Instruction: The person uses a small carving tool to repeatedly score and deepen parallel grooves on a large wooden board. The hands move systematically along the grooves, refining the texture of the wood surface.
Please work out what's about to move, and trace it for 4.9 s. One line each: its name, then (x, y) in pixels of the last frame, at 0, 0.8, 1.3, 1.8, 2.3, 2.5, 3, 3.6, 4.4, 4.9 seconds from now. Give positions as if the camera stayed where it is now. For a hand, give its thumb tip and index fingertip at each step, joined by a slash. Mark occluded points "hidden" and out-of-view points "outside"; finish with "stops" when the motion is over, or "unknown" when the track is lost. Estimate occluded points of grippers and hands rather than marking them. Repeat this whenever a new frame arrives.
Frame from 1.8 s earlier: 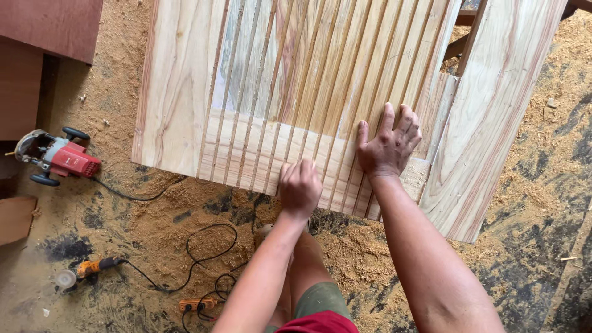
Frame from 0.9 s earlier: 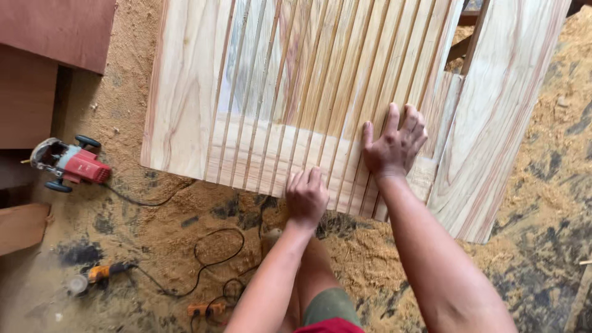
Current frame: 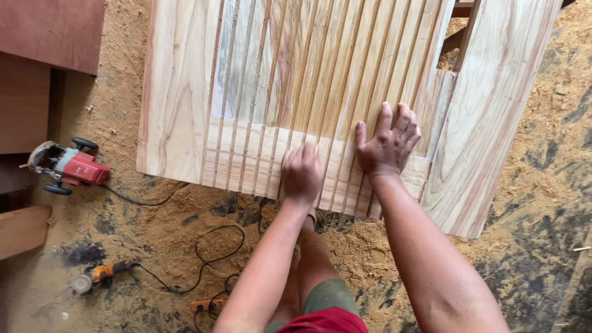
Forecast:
left hand: (310, 155)/(313, 155) (312, 155)/(320, 156) (317, 130)/(324, 127) (311, 153)/(315, 152) (314, 140)/(317, 141) (310, 160)/(313, 158) (316, 148)/(317, 146) (288, 199)/(288, 202) (300, 144)/(303, 144) (300, 144)/(306, 141)

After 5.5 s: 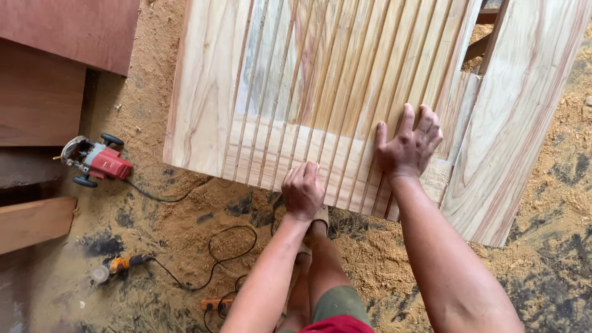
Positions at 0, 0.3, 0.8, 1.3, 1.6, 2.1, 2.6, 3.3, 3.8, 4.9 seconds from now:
left hand: (307, 167)/(313, 167) (317, 134)/(321, 134) (317, 126)/(323, 125) (316, 131)/(323, 126) (309, 165)/(316, 162) (315, 124)/(323, 119) (309, 153)/(318, 153) (304, 174)/(309, 175) (304, 171)/(309, 171) (315, 123)/(322, 119)

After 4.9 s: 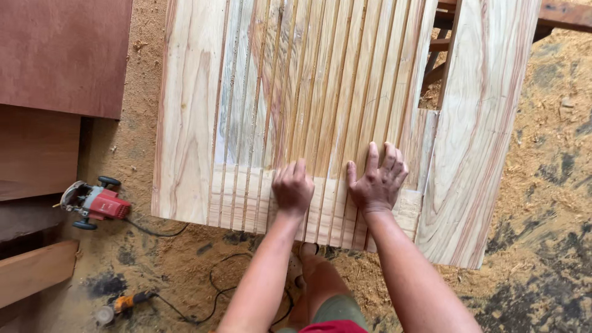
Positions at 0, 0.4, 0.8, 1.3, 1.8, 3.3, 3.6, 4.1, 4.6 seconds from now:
small dark carving tool: hidden hidden (301, 185) (302, 130) (305, 96) (315, 36) (301, 112) (301, 110) (304, 92)
left hand: (296, 165)/(303, 161) (303, 152)/(306, 148) (279, 132)/(268, 118) (272, 114)/(254, 85) (273, 111)/(255, 82) (272, 114)/(255, 85) stops
right hand: (352, 167)/(375, 148) (353, 169)/(375, 150) (310, 186)/(325, 174) (303, 140)/(305, 136) (305, 116)/(304, 117) (315, 51)/(314, 52) (305, 110)/(303, 109) (305, 110)/(303, 111) (306, 96)/(305, 101)

